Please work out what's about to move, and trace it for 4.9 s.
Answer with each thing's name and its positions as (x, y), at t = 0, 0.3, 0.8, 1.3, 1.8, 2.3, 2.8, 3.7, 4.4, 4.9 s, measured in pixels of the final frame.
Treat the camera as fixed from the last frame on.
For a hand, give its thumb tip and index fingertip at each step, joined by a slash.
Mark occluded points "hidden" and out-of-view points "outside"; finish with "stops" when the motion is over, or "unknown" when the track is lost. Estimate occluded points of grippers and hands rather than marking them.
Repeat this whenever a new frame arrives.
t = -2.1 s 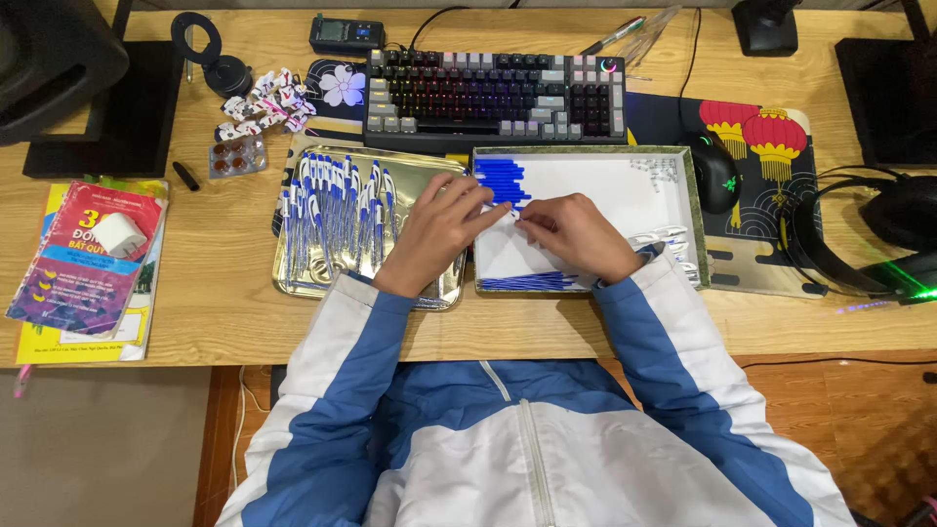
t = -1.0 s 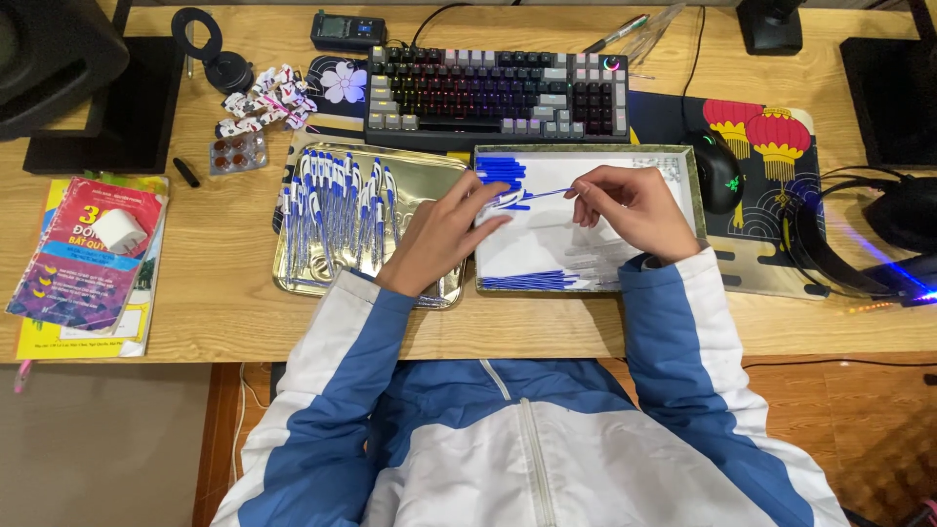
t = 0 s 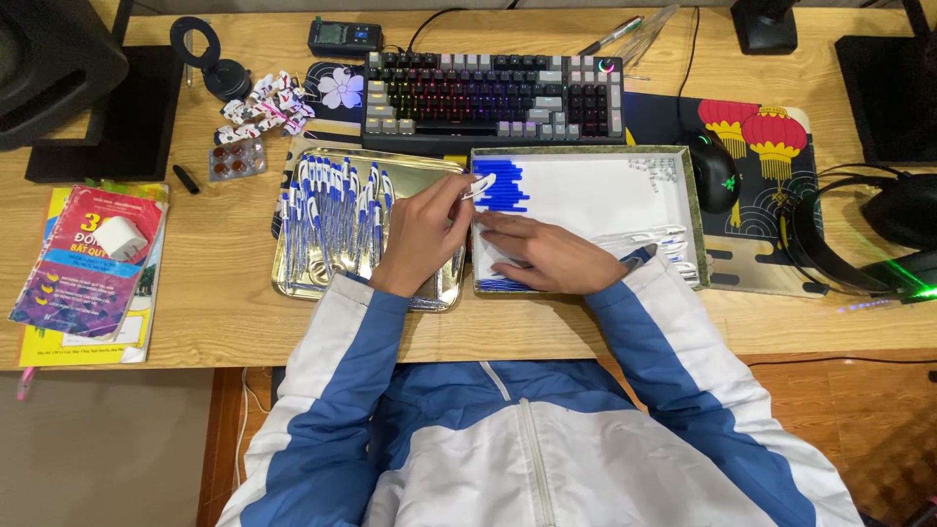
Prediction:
clear pen barrel with white clip: (477, 189) (479, 188) (479, 192) (481, 191) (483, 195) (492, 211) (519, 223) hidden hidden hidden
thin blue ink refill: (514, 257) (506, 273) (530, 267) stops
left hand: (471, 196)/(480, 184) (469, 196)/(478, 184) (470, 201)/(481, 189) (470, 202)/(480, 192) (472, 204)/(482, 194) (482, 219)/(492, 205) (498, 232)/(511, 217) (496, 232)/(501, 229) (448, 195)/(453, 186) (453, 214)/(444, 191)
right hand: (494, 268)/(482, 242) (498, 253)/(494, 250) (542, 220)/(533, 222) (613, 196)/(612, 187) (603, 200)/(599, 194) (598, 186)/(586, 175) (528, 227)/(517, 218) (608, 217)/(602, 221) (611, 212)/(603, 208) (612, 211)/(604, 202)

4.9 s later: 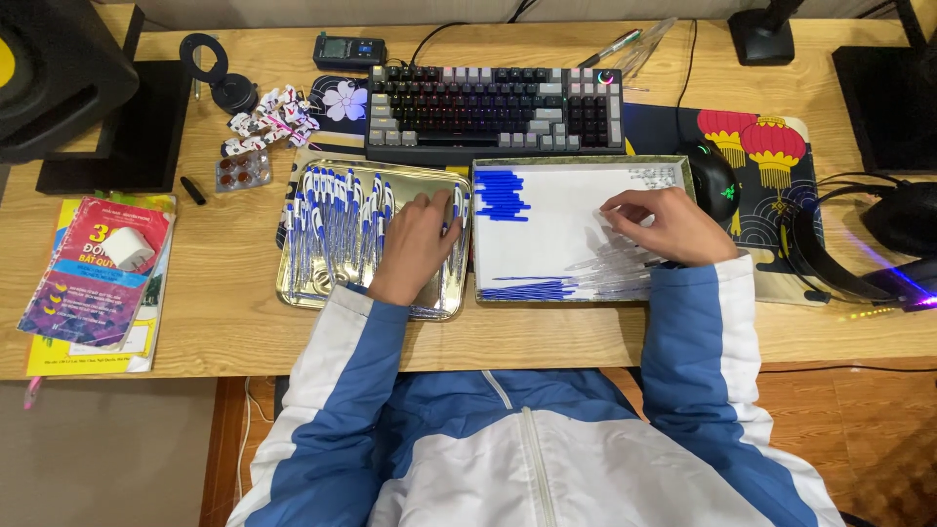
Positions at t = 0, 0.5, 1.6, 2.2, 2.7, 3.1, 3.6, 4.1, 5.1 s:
clear pen with white and blue clip: (455, 217) (450, 218) (492, 253) (488, 224) (493, 216) (495, 212) hidden hidden (522, 221)
left hand: (455, 223)/(447, 200) (463, 206)/(465, 193) (510, 239)/(517, 226) (482, 201)/(495, 190) (494, 208)/(508, 198) (495, 211)/(510, 193) (488, 230)/(509, 188) (483, 234)/(507, 194) (507, 237)/(529, 227)
right hand: (613, 219)/(605, 211) (593, 219)/(586, 207) (495, 262)/(484, 255) (507, 242)/(492, 239) (503, 255)/(489, 255) (503, 257)/(490, 255) (488, 275)/(493, 271) (486, 272)/(502, 279) (527, 219)/(533, 255)

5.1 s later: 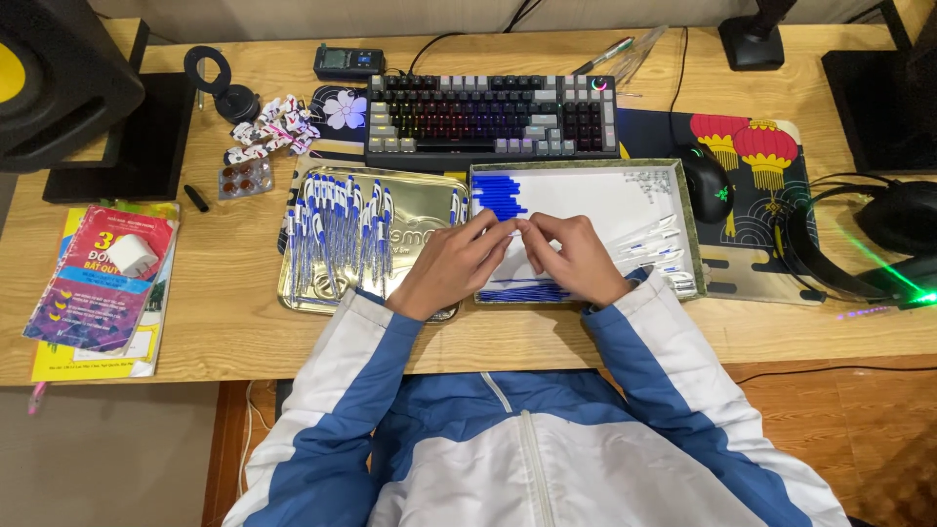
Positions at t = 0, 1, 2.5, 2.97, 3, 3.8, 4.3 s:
clear pen with white and blue clip: (517, 224) (495, 209) hidden hidden hidden hidden hidden
blue pen plunger: hidden (552, 189) hidden hidden hidden (497, 231) hidden
left hand: (503, 240)/(524, 229) (474, 224)/(508, 199) (468, 215)/(500, 188) (469, 218)/(501, 190) (469, 218)/(501, 191) (471, 223)/(502, 200) (476, 238)/(514, 216)
right hand: (522, 222)/(528, 257) (575, 187)/(564, 179) (495, 272)/(484, 256) (494, 274)/(482, 250) (494, 274)/(482, 250) (518, 229)/(514, 213) (524, 218)/(512, 219)

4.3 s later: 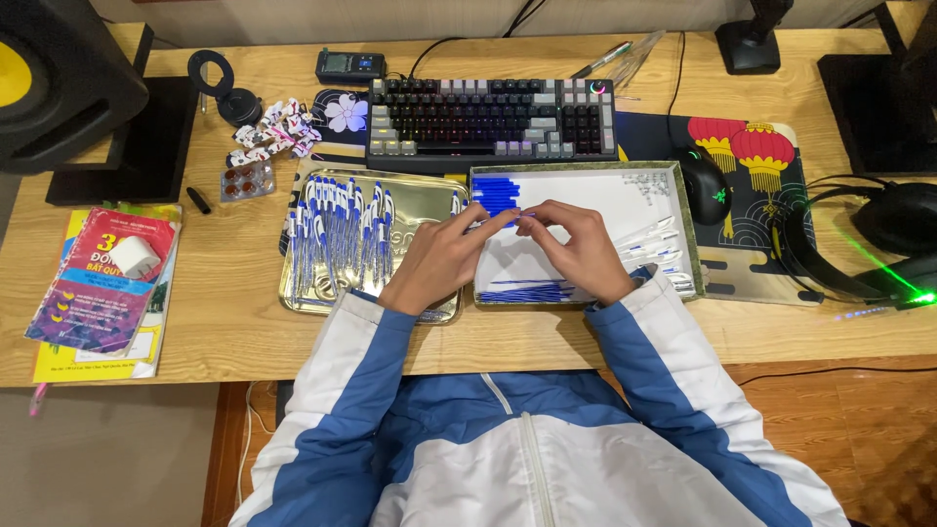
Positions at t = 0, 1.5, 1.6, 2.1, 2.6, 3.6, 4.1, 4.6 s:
thin blue ink refill: hidden (539, 204) (537, 205) (531, 232) (530, 239) (523, 276) stops
right hand: (525, 218)/(513, 219) (581, 186)/(565, 198) (581, 187)/(565, 198) (525, 233)/(518, 223) (538, 243)/(532, 239) (508, 250)/(508, 241) (500, 226)/(502, 227) (497, 225)/(500, 222)

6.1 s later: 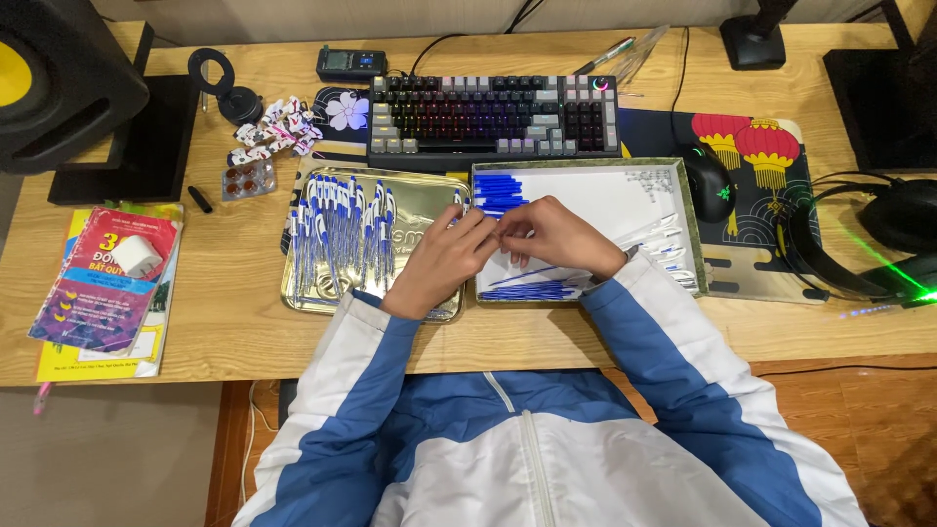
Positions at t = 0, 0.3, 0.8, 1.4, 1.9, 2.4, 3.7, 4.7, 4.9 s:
left hand: (491, 233)/(487, 242) (488, 231)/(488, 237) (493, 235)/(495, 230) (494, 238)/(493, 235) (502, 245)/(504, 237) (512, 263)/(534, 212) (508, 255)/(509, 253) (503, 246)/(502, 250) (493, 235)/(498, 232)
right hand: (501, 243)/(496, 245) (515, 238)/(506, 239) (613, 191)/(609, 186) (636, 184)/(633, 175) (614, 185)/(605, 175) (513, 254)/(512, 248) (606, 244)/(598, 246) (610, 224)/(597, 228) (607, 222)/(594, 223)

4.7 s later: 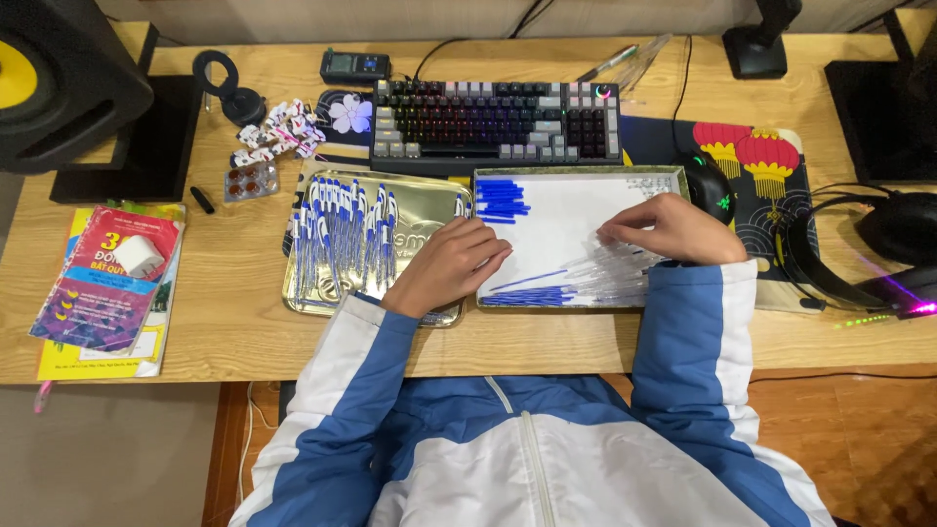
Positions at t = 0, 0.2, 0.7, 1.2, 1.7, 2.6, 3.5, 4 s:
clear pen with white and blue clip: (391, 234) (391, 234) hidden hidden hidden (410, 224) (416, 224) (419, 224)
left hand: (505, 252)/(504, 255) (495, 241)/(500, 238) (444, 213)/(440, 185) (436, 216)/(439, 189) (423, 210)/(417, 182) (414, 217)/(401, 215) (459, 205)/(460, 192) (501, 218)/(503, 171)
right hand: (612, 231)/(598, 234) (609, 229)/(596, 230) (605, 223)/(594, 223) (603, 202)/(592, 219) (599, 204)/(591, 212) (580, 221)/(577, 213) (555, 214)/(542, 210) (523, 232)/(510, 210)

